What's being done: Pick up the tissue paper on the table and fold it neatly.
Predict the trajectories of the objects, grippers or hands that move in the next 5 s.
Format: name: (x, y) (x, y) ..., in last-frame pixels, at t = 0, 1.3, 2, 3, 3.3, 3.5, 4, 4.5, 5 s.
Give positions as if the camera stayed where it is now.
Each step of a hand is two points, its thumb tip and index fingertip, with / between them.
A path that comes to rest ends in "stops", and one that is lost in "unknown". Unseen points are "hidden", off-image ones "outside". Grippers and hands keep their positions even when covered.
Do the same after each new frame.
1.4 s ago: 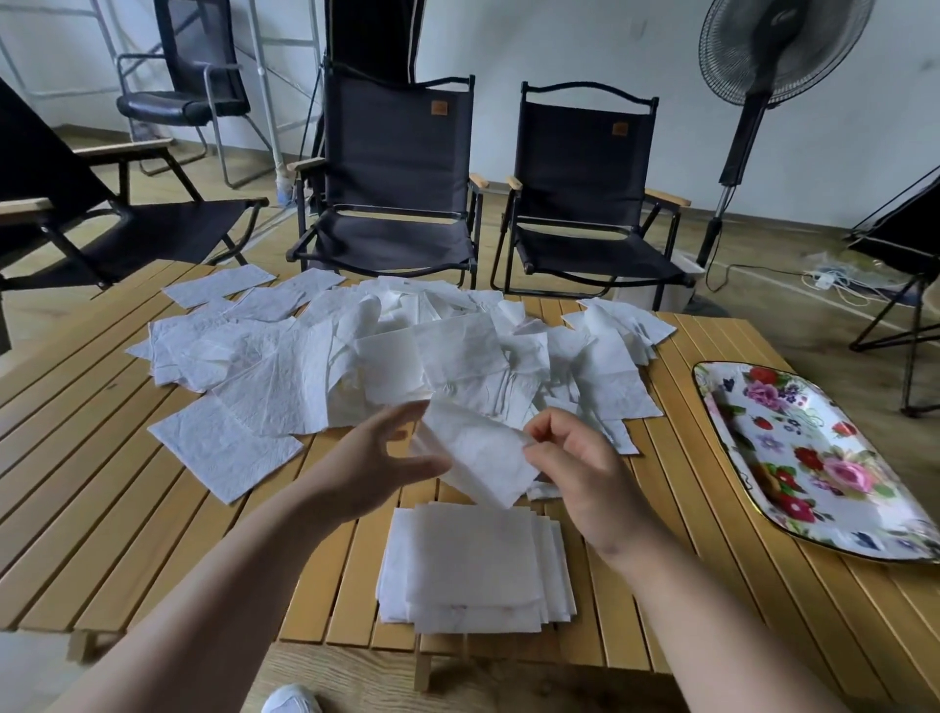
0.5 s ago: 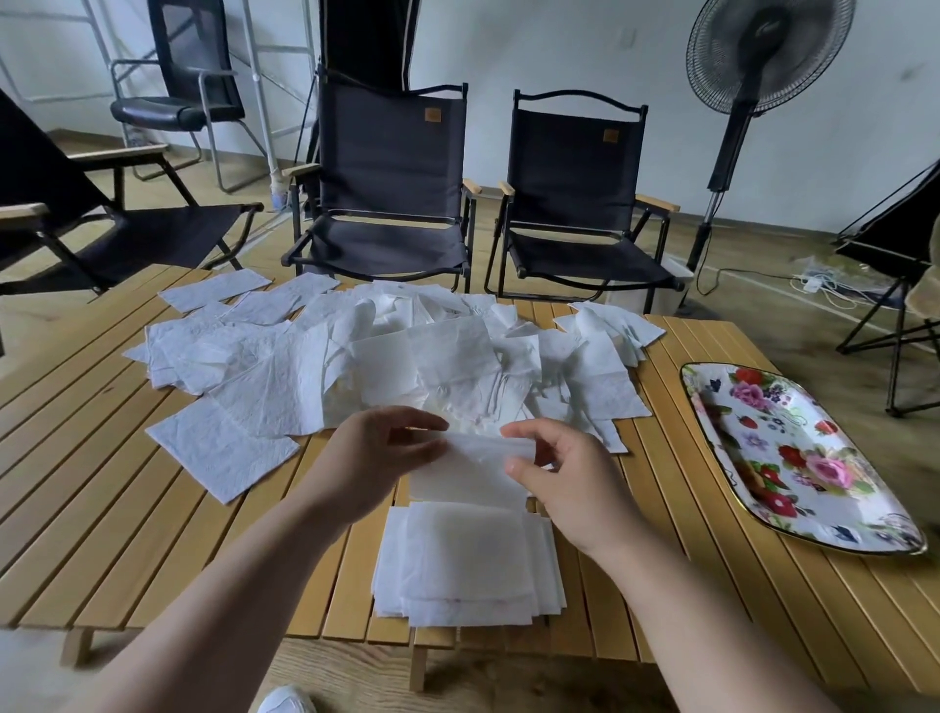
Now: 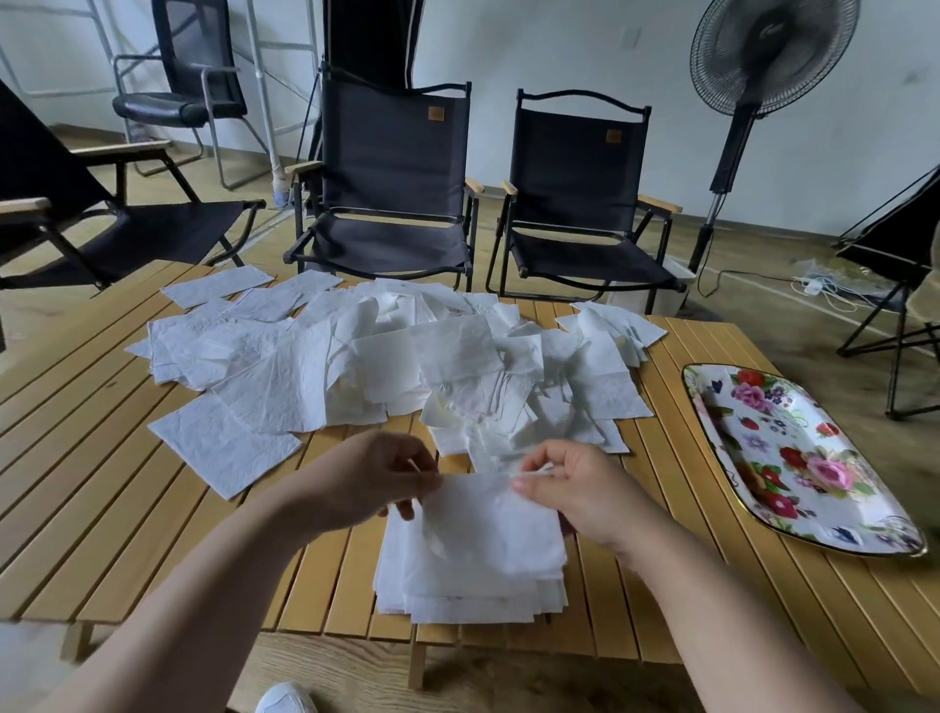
white tissue: (488, 526) (483, 563) hidden hidden hidden hidden hidden hidden hidden
white tissue: hidden (529, 458) (494, 539) (472, 562) (472, 562) (472, 562) hidden hidden hidden
white tissue: hidden hidden hidden (500, 417) (521, 388) (529, 420) (484, 558) (480, 570) (480, 570)
white tissue: hidden hidden hidden hidden hidden hidden (510, 467) (505, 448) (508, 486)
left hand: (439, 479)/(434, 490) (477, 449)/(471, 414) (447, 505)/(430, 521) (416, 466)/(409, 466) (482, 445)/(474, 421) (478, 455)/(481, 469) (434, 523)/(414, 536) (423, 481)/(412, 481) (473, 447)/(484, 457)
right hand: (510, 476)/(517, 478) (561, 411)/(546, 408) (538, 523)/(551, 524) (528, 402)/(526, 408) (554, 386)/(549, 361) (554, 400)/(553, 375) (540, 497)/(565, 521) (538, 424)/(546, 437) (570, 424)/(587, 438)

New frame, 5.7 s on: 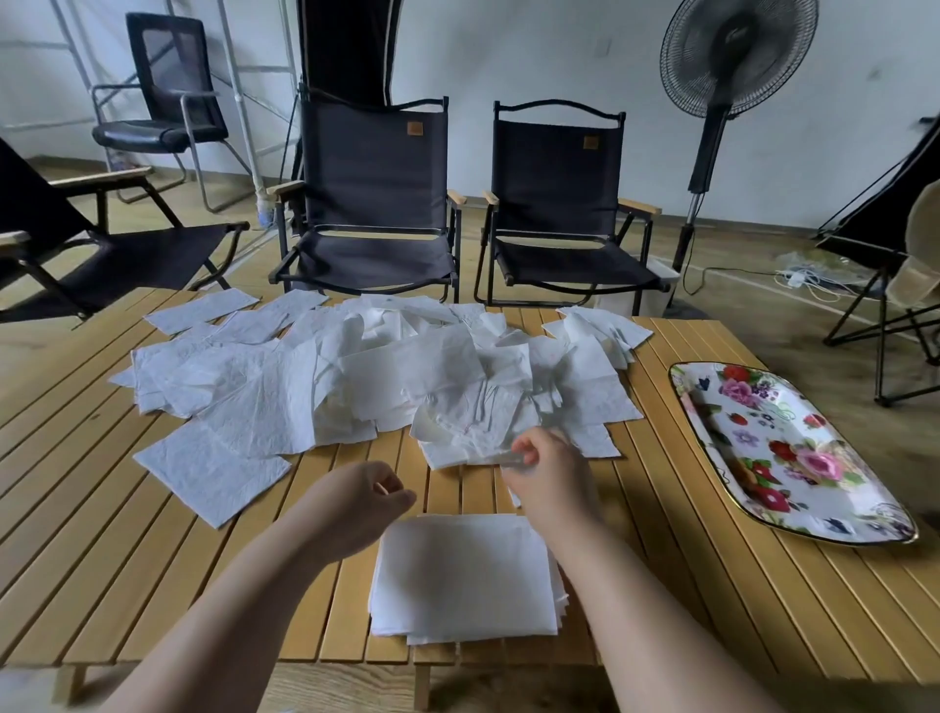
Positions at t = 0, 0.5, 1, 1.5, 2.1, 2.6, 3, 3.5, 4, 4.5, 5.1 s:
white tissue: hidden hidden hidden (498, 450) (478, 490) (460, 548) (460, 574) hidden hidden hidden hidden
white tissue: hidden hidden hidden hidden (565, 510) (584, 578) (546, 500) (464, 556) (486, 564) (474, 576) (492, 553)
white tissue: hidden hidden hidden hidden hidden (537, 487) (537, 487) (537, 487) (537, 487) (537, 487) (528, 450)
left hand: (415, 487)/(404, 493) (412, 483)/(402, 492) (412, 495)/(403, 501) (452, 485)/(418, 428) (452, 477)/(446, 478) (418, 506)/(428, 510) (418, 518)/(431, 521) (423, 477)/(427, 516) (419, 522)/(415, 541) (395, 536)/(385, 550) (446, 540)/(428, 514)
right hand: (509, 467)/(512, 449) (488, 459)/(497, 446) (500, 439)/(499, 445) (532, 395)/(541, 403) (538, 424)/(513, 453) (589, 571)/(575, 550) (548, 483)/(527, 449) (493, 538)/(485, 534) (514, 550)/(526, 537) (543, 495)/(559, 477) (564, 432)/(562, 408)

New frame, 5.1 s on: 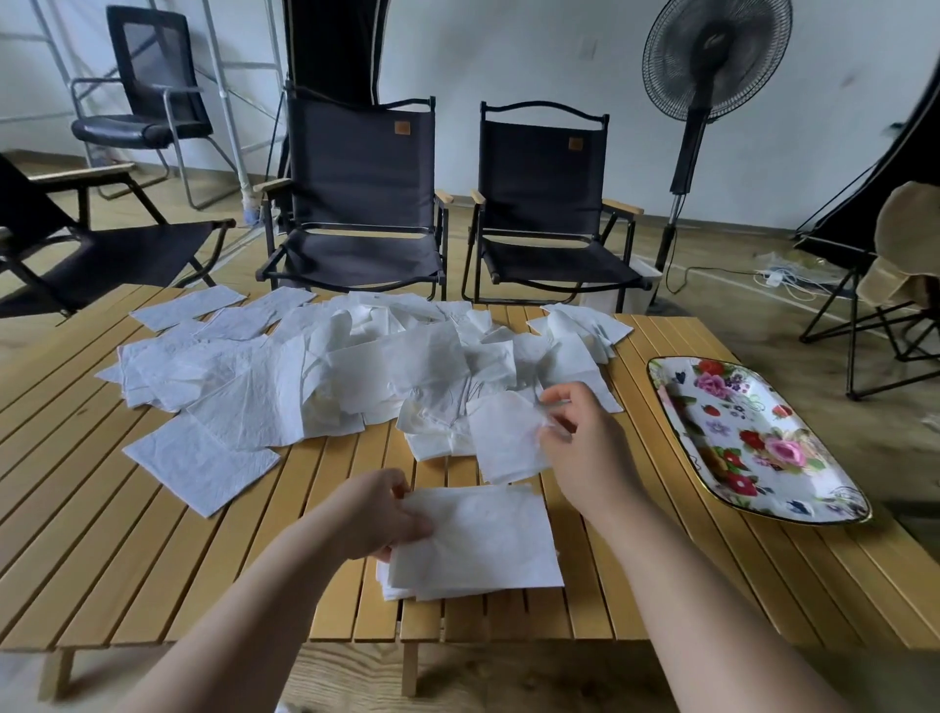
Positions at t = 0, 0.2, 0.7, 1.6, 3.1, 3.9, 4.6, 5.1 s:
white tissue: (508, 435) (522, 432) (460, 538) (463, 533) (463, 533) hidden hidden hidden
white tissue: hidden hidden hidden (430, 389) (467, 392) (452, 416) (478, 526) (473, 529)
left hand: (433, 525)/(415, 502) (434, 509)/(414, 484) (435, 495)/(439, 484) (345, 456)/(348, 441) (419, 415)/(422, 421) (409, 423)/(425, 425) (411, 516)/(405, 526) (406, 473)/(398, 483)
right hand: (545, 421)/(542, 398) (536, 423)/(531, 413) (505, 534)/(517, 555) (476, 428)/(475, 429) (506, 404)/(523, 386) (501, 449)/(511, 387) (515, 496)/(537, 507) (462, 469)/(472, 444)

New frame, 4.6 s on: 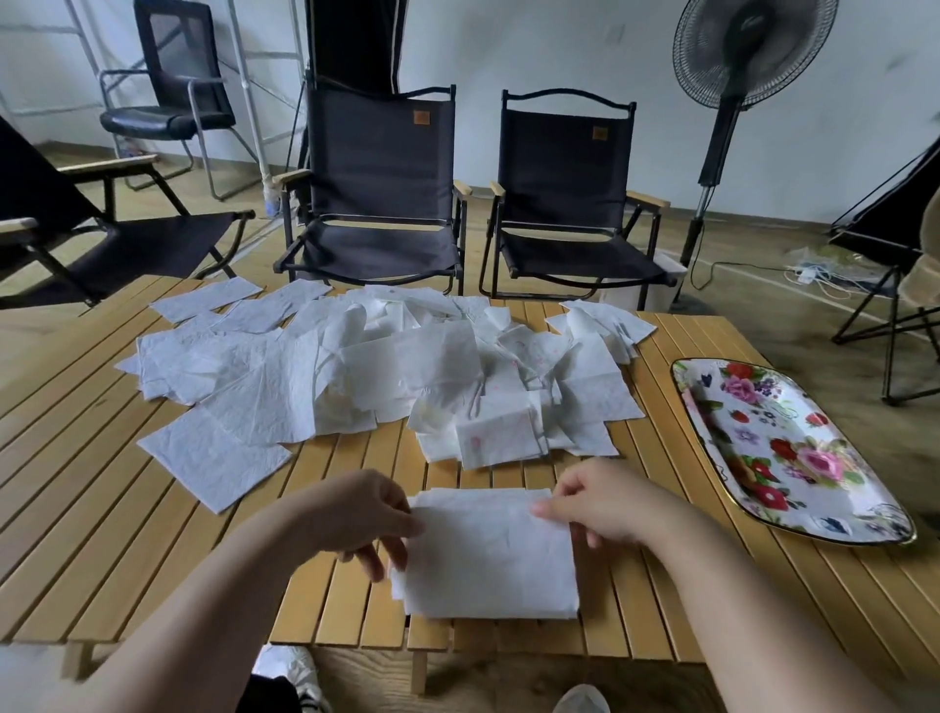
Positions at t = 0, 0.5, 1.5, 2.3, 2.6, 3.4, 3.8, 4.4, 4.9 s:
tissue with pink print: (496, 437) (481, 445) (483, 448) (456, 450) (464, 464) (479, 456) (495, 512) (484, 553) (484, 553)
left hand: (421, 521)/(414, 531) (416, 476)/(409, 485) (411, 468)/(407, 476) (436, 433)/(443, 438) (447, 447)/(454, 452) (453, 408)/(477, 453) (476, 490)/(465, 495) (430, 464)/(420, 484) (437, 441)/(429, 430)
right hand: (529, 504)/(551, 516) (474, 472)/(486, 446) (501, 453)/(504, 460) (494, 427)/(479, 428) (494, 433)/(476, 431) (497, 426)/(489, 431) (520, 487)/(524, 489) (527, 441)/(550, 432) (526, 400)/(530, 400)

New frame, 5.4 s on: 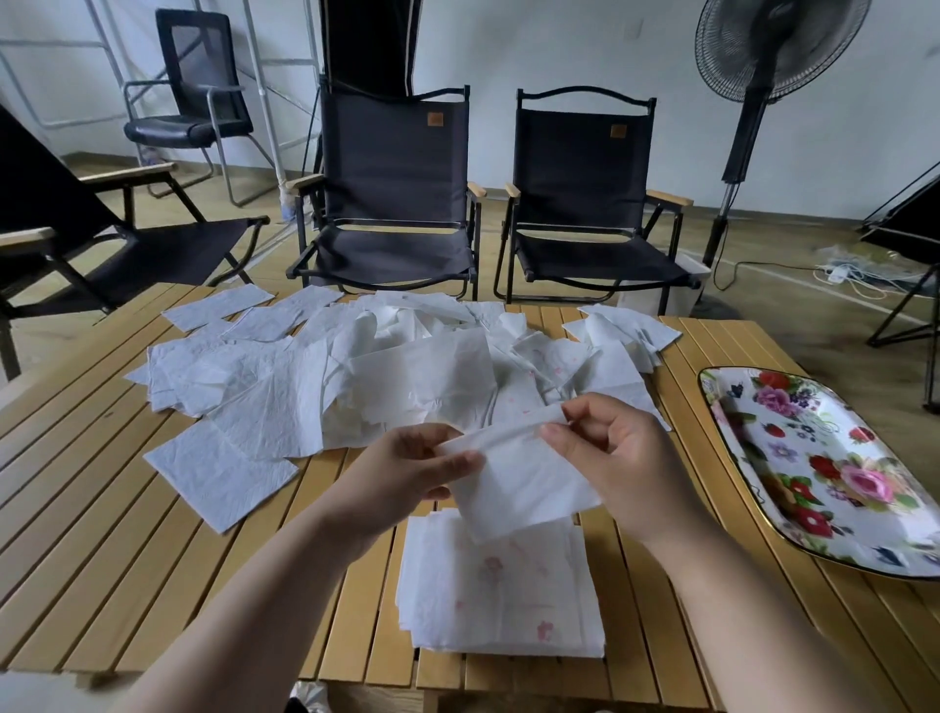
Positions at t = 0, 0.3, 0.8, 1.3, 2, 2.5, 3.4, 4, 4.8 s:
white tissue: (519, 473) (496, 576) (495, 578) (495, 578) (495, 578) hidden hidden hidden hidden
tissue with pink print: hidden (517, 413) (517, 413) (531, 412) (532, 422) (502, 554) (504, 591) stops
left hand: (487, 457)/(480, 456) (469, 526)/(463, 538) (429, 478)/(421, 504) (432, 470)/(428, 494) (454, 428)/(461, 445) (477, 493)/(467, 507) (429, 478)/(423, 496) (405, 456)/(404, 456) (450, 453)/(454, 460)
right hand: (541, 428)/(542, 424) (548, 555)/(561, 563) (542, 430)/(548, 446) (554, 404)/(560, 414) (557, 396)/(546, 389) (550, 530)/(551, 532) (534, 469)/(548, 458) (520, 430)/(517, 433) (560, 386)/(552, 381)

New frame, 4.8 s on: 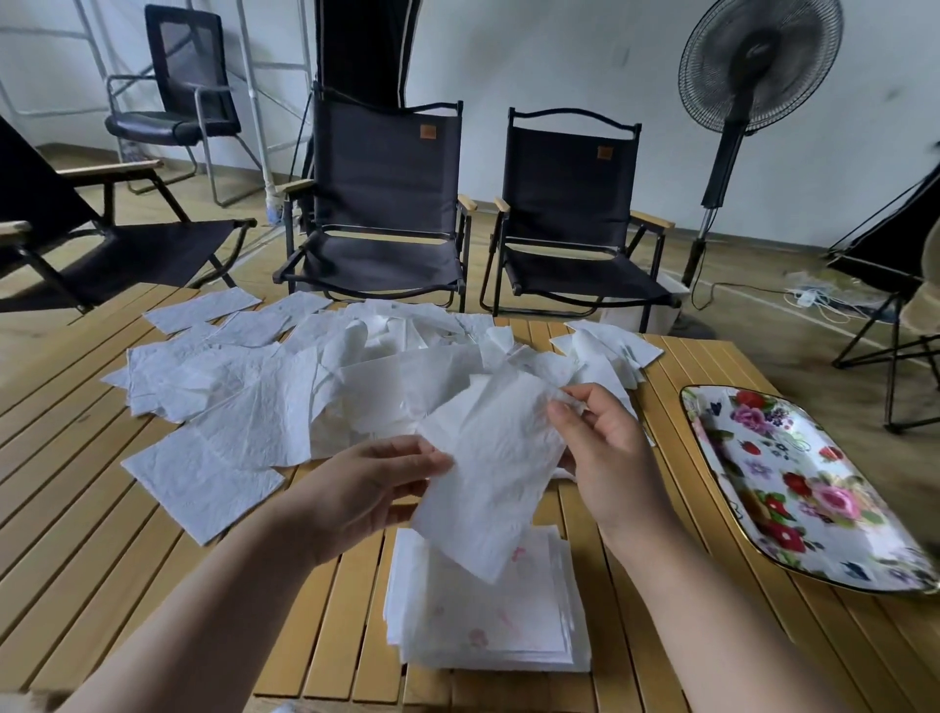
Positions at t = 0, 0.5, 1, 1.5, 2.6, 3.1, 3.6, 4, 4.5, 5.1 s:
white tissue: (492, 468) (485, 464) (573, 521) (528, 551) (501, 580) (495, 600) (495, 600) (495, 600) (495, 600) hidden
white tissue: (439, 376) (439, 376) (439, 376) (439, 376) (439, 376) (439, 376) (450, 374) (458, 462) (484, 495) (488, 588)
left hand: (444, 466)/(448, 473) (443, 452)/(454, 459) (500, 512)/(510, 509) (455, 562)/(442, 575) (449, 552)/(412, 581) (418, 427)/(410, 390) (439, 383)/(447, 364) (445, 433)/(450, 411) (459, 470)/(468, 473) (443, 492)/(424, 524)
right hand: (554, 402)/(546, 396) (540, 413)/(539, 413) (649, 421)/(647, 427) (651, 438)/(648, 439) (557, 556)/(585, 577) (523, 458)/(520, 447) (541, 453)/(536, 438) (483, 452)/(486, 433) (518, 487)/(513, 484) (541, 509)/(571, 540)

